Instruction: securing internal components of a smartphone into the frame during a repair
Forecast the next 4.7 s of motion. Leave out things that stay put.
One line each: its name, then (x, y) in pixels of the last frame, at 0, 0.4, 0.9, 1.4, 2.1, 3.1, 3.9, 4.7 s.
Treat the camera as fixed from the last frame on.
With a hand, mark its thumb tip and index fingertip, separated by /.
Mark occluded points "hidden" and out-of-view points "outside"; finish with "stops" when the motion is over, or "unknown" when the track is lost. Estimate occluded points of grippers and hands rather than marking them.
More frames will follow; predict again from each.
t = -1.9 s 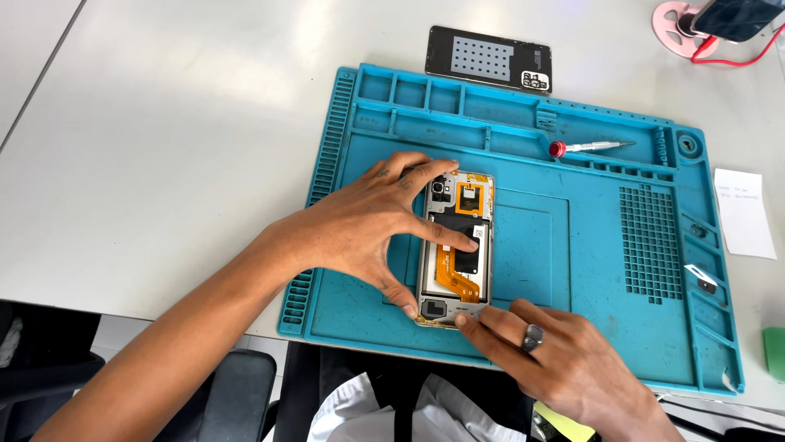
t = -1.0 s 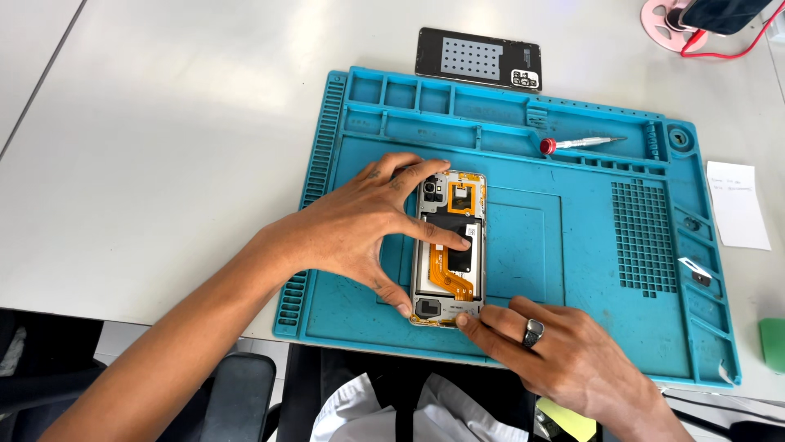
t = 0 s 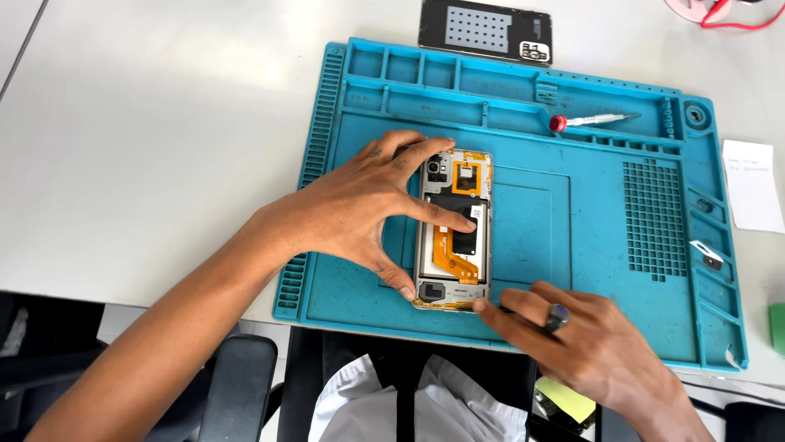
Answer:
black tweezers: (525, 322) hidden hidden hidden hidden hidden (471, 367) (508, 339)
left hand: (416, 299)/(469, 228) (412, 303)/(466, 232) (416, 300)/(468, 230) (412, 304)/(465, 233) (413, 302)/(466, 232) (412, 302)/(465, 232) (411, 301)/(462, 233) (427, 307)/(477, 282)
right hand: (510, 323)/(482, 304) (504, 322)/(472, 302) (482, 323)/(458, 305) (482, 323)/(450, 304) (504, 326)/(477, 302) (499, 317)/(467, 301) (455, 355)/(431, 320) (483, 325)/(475, 308)

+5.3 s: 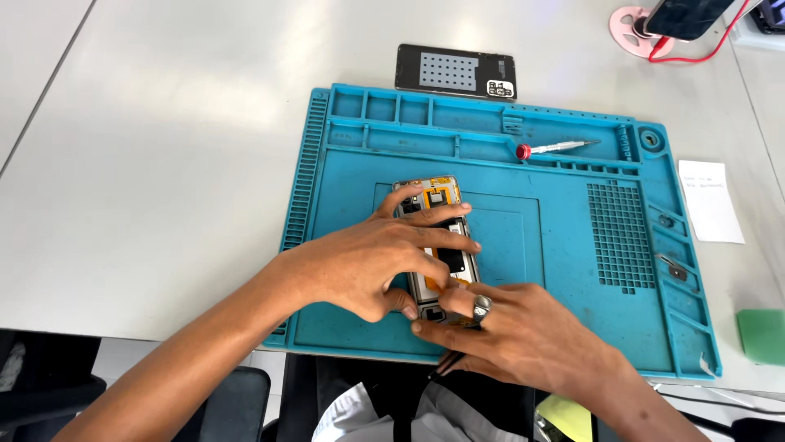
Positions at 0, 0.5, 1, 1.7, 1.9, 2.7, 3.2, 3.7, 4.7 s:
opened smartphone with orange flex cables: (442, 254) (439, 255) (439, 255) (441, 257) (443, 256) (447, 257) (424, 250) (439, 247) (449, 239)
black tweezers: (450, 362) (452, 366) (425, 373) (508, 360) (502, 363) (521, 327) (423, 343) (556, 282) (543, 279)
left hand: (407, 309)/(436, 301) (402, 291)/(445, 302) (404, 291)/(437, 294) (400, 303)/(453, 301) (402, 297)/(453, 301) (401, 284)/(439, 239) (435, 257)/(445, 189) (414, 297)/(479, 209) (374, 279)/(433, 234)
right hand: (445, 359)/(422, 327) (446, 379)/(422, 328) (421, 338)/(409, 330) (479, 343)/(496, 321) (487, 371)/(467, 323) (495, 327)/(495, 285) (412, 369)/(411, 301) (544, 286)/(518, 268) (558, 275)/(515, 268)

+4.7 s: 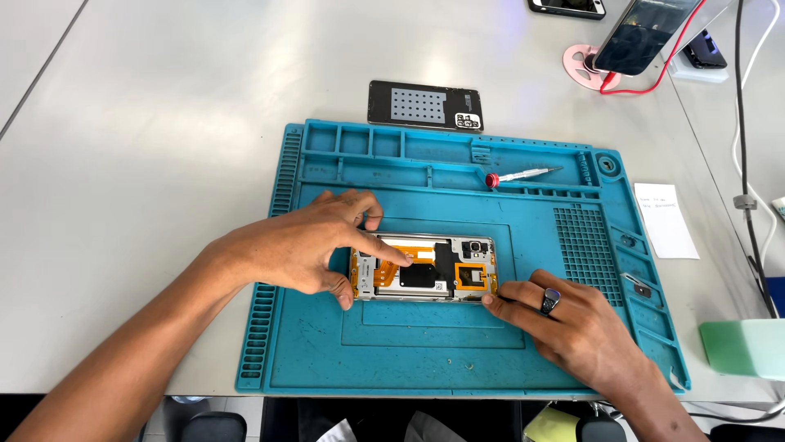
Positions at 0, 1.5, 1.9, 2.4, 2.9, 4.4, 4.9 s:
black tweezers: (515, 303) (506, 301) (488, 300) (474, 298) (461, 297) (457, 297) hidden
right hand: (529, 298)/(489, 294) (523, 295)/(488, 297) (504, 300)/(472, 292) (472, 297)/(451, 295) (520, 294)/(472, 292) (490, 290)/(472, 293) (483, 307)/(467, 295)

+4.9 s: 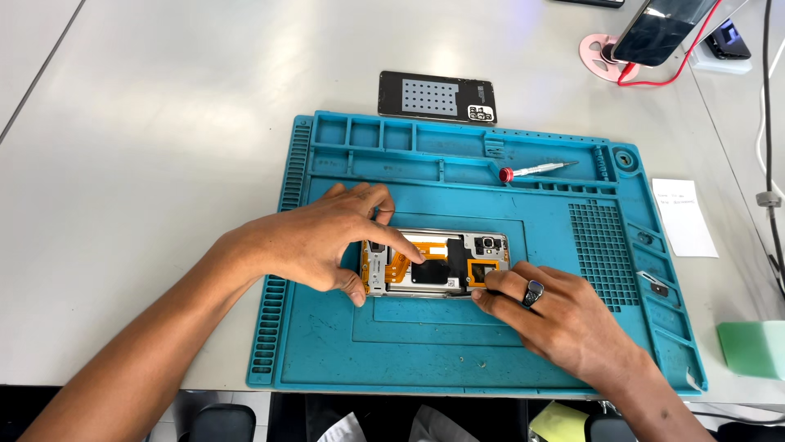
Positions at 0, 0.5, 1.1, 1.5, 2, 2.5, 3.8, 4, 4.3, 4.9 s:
black tweezers: hidden hidden hidden (421, 294) (439, 291) (430, 293) (402, 292) (391, 293) (389, 292) (381, 294)
left hand: (359, 313)/(421, 263) (358, 311)/(420, 261) (355, 313)/(417, 266) (355, 315)/(418, 267) (358, 313)/(420, 265) (354, 309)/(417, 265) (349, 289)/(415, 259) (347, 291)/(414, 259) (350, 294)/(415, 260) (360, 299)/(411, 260)
right hand: (496, 304)/(480, 292) (524, 311)/(481, 298) (480, 292)/(450, 297) (494, 296)/(443, 290) (488, 280)/(460, 287) (489, 282)/(452, 289) (448, 286)/(420, 292) (452, 286)/(420, 294) (454, 285)/(424, 295) (440, 290)/(403, 300)

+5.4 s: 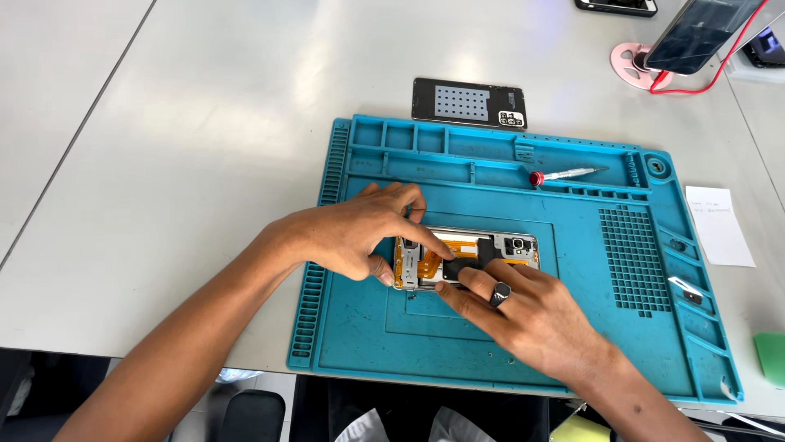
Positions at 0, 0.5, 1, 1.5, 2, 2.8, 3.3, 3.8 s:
black tweezers: (457, 286) (468, 287) (479, 289) (490, 290) (540, 302) (521, 298) hidden hidden
right hand: (469, 294)/(445, 285) (451, 293)/(433, 286) (466, 288)/(439, 282) (485, 295)/(460, 285) (535, 312)/(512, 295) stops

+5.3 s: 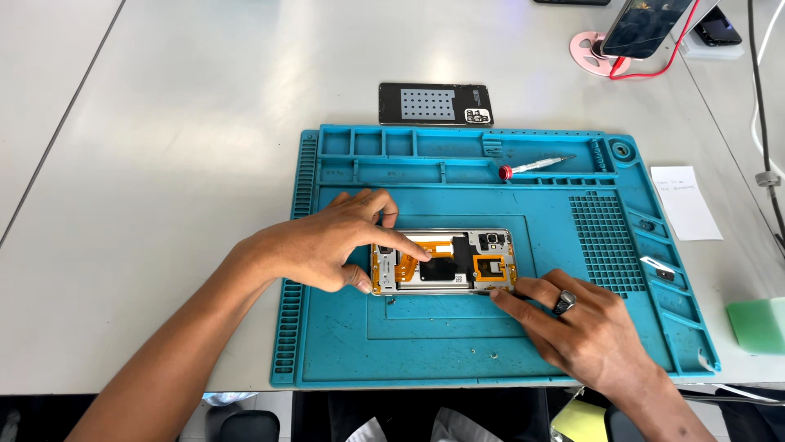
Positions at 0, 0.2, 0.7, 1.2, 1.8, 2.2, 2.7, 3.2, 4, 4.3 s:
black tweezers: (522, 297) (507, 294) (521, 274) (532, 275) (544, 282) (530, 280) (538, 279) (544, 278) (566, 342) (557, 326)
left hand: (361, 295)/(426, 260) (361, 291)/(426, 260) (361, 292)/(425, 257) (356, 289)/(421, 256) (358, 293)/(421, 259) (359, 292)/(423, 258) (360, 293)/(422, 258) (357, 289)/(422, 258) (386, 308)/(431, 217) (361, 299)/(419, 222)
right hand: (521, 307)/(498, 293) (526, 295)/(490, 289) (536, 291)/(480, 286) (539, 296)/(491, 288) (564, 287)/(514, 285) (562, 289)/(506, 282) (567, 284)/(510, 281) (561, 286)/(506, 284) (544, 326)/(534, 316) (548, 324)/(537, 311)

